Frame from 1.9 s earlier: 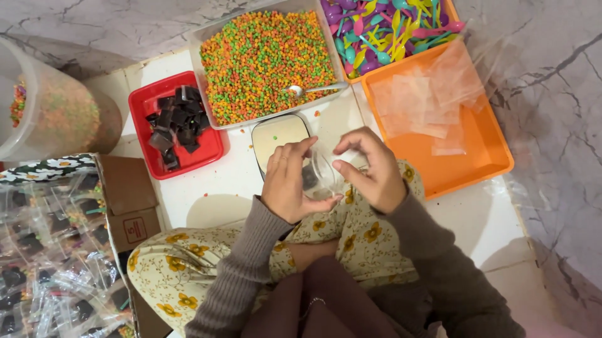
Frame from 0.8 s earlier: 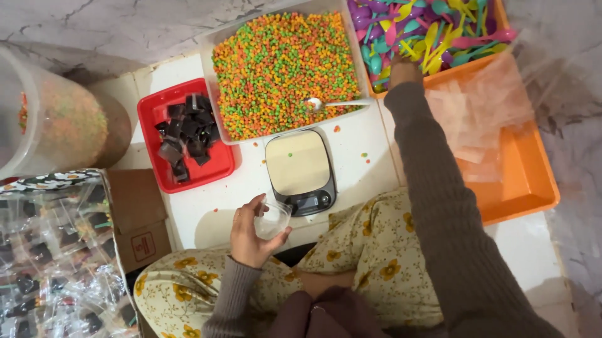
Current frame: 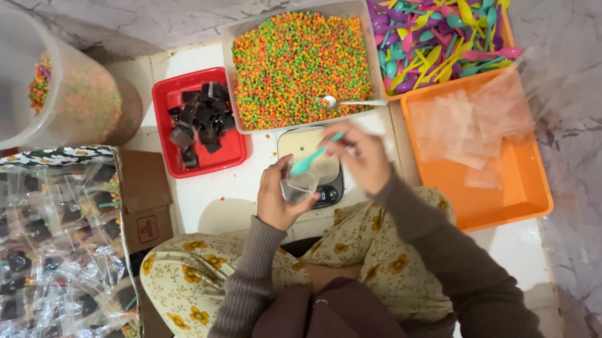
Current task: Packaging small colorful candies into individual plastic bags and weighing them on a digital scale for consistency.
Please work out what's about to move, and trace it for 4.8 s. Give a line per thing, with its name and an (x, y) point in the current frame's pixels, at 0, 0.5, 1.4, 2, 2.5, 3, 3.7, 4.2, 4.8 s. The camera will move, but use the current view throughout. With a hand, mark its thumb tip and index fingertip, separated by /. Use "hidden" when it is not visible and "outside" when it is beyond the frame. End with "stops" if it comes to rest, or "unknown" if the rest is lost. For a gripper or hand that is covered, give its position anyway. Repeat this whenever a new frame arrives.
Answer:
clear zip bag being filled: (299, 186) (278, 197) (272, 194) (271, 113) (289, 87) (258, 105) (255, 119) (268, 113) (273, 101)
small teal plastic spoon: (312, 157) (278, 196) (271, 193) (268, 119) (262, 116) (256, 113) (253, 128) (266, 120) (258, 121)
metal spoon: (349, 102) (344, 106) (321, 97) (320, 73) (308, 75) (363, 90) (312, 100) (325, 76) (297, 73)
left hand: (319, 197)/(290, 158) (300, 212)/(266, 170) (294, 208)/(260, 168) (291, 126)/(258, 93) (307, 102)/(277, 66) (280, 116)/(245, 86) (277, 132)/(244, 100) (287, 125)/(256, 93) (293, 112)/(262, 82)
right hand: (328, 143)/(324, 136) (363, 103)/(367, 94) (332, 89)/(329, 91) (358, 59)/(348, 62) (322, 52)/(316, 58) (379, 75)/(380, 81) (339, 90)/(331, 90) (359, 61)/(349, 64) (323, 60)/(318, 62)

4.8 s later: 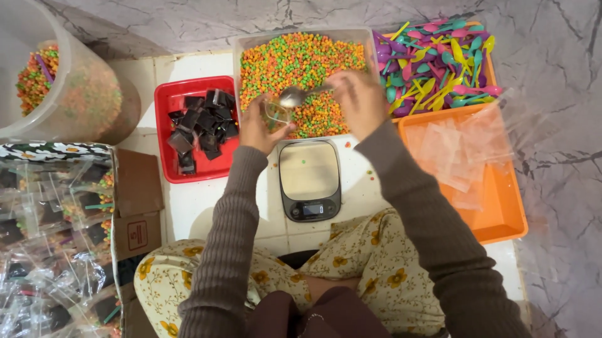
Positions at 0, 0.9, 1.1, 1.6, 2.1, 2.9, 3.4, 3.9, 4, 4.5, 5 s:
clear zip bag being filled: (276, 115) (250, 126) (254, 125) (274, 114) (280, 109) (185, 159) (163, 166) (167, 164) (169, 164) (177, 166) (212, 154)
small teal plastic spoon: (259, 133) (247, 133) (251, 132) hidden hidden hidden (167, 172) (169, 170) (171, 168) (179, 170) hidden
metal spoon: (309, 92) (307, 112) (311, 107) (332, 88) (312, 88) (345, 119) stops
dark chocolate block: hidden hidden hidden hidden hidden hidden hidden hidden hidden (219, 129) (210, 144)
left hand: (294, 127)/(266, 95) (271, 138)/(240, 107) (273, 138)/(243, 107) (292, 131)/(265, 96) (297, 120)/(269, 86) (192, 160)/(162, 136) (192, 168)/(145, 150) (191, 168)/(146, 147) (193, 169)/(148, 147) (202, 170)/(161, 148) (243, 170)/(197, 133)
right hand: (335, 83)/(329, 83) (331, 105)/(323, 106) (338, 101)/(330, 101) (364, 75)/(354, 76) (340, 80)/(333, 77) (376, 122)/(383, 110) (235, 147)/(230, 134) (230, 140)/(233, 140) (226, 145)/(227, 143) (229, 133)/(222, 118) (220, 145)/(202, 134)

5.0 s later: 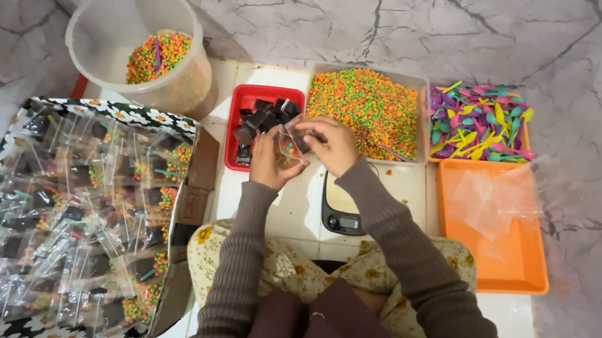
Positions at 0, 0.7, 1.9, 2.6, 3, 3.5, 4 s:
clear zip bag being filled: (288, 147) (239, 150) (244, 151) (252, 154) (252, 154) (256, 152) (266, 180)
dark chocolate block: (298, 135) (281, 139) hidden hidden hidden hidden hidden
dark chocolate block: hidden hidden (285, 135) (254, 138) (254, 147) (262, 154) (272, 163)
left hand: (309, 167)/(281, 127) (263, 161)/(223, 134) (266, 162)/(232, 134) (271, 167)/(240, 136) (272, 168)/(245, 137) (275, 168)/(247, 134) (269, 167)/(259, 143)
right hand: (305, 139)/(296, 126) (290, 150)/(285, 141) (289, 132)/(297, 118) (268, 139)/(264, 119) (259, 155)/(256, 140) (255, 160)/(254, 155) (282, 157)/(278, 150)

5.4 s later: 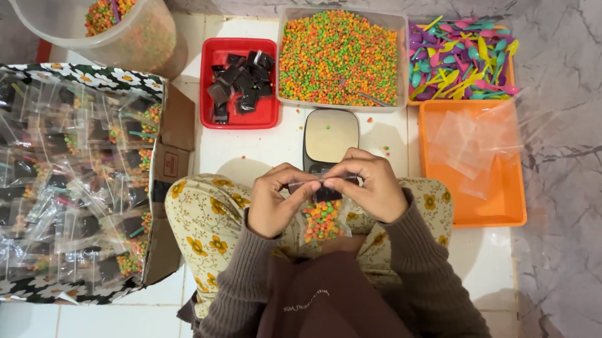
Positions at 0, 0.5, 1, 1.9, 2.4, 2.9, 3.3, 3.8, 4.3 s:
clear zip bag being filled: (323, 208) (310, 202) (134, 148) (143, 164) (131, 172) (114, 166) hidden hidden hidden
dark chocolate block: (326, 192) (316, 186) (128, 142) (145, 159) (128, 165) hidden hidden hidden hidden
left hand: (318, 184)/(317, 177) (307, 179)/(306, 170) (149, 139)/(148, 138) (166, 171)/(155, 173) (138, 172)/(113, 171) (146, 152)/(130, 141) (250, 168)/(249, 152) (234, 165)/(232, 154) (233, 167)/(233, 156)
right hand: (327, 181)/(328, 179) (324, 176)/(324, 173) (353, 137)/(353, 125) (384, 132)/(382, 132) (386, 132)/(386, 133) (409, 137)/(408, 136) (452, 172)/(454, 172) (453, 200)/(468, 200) (461, 194)/(470, 197)

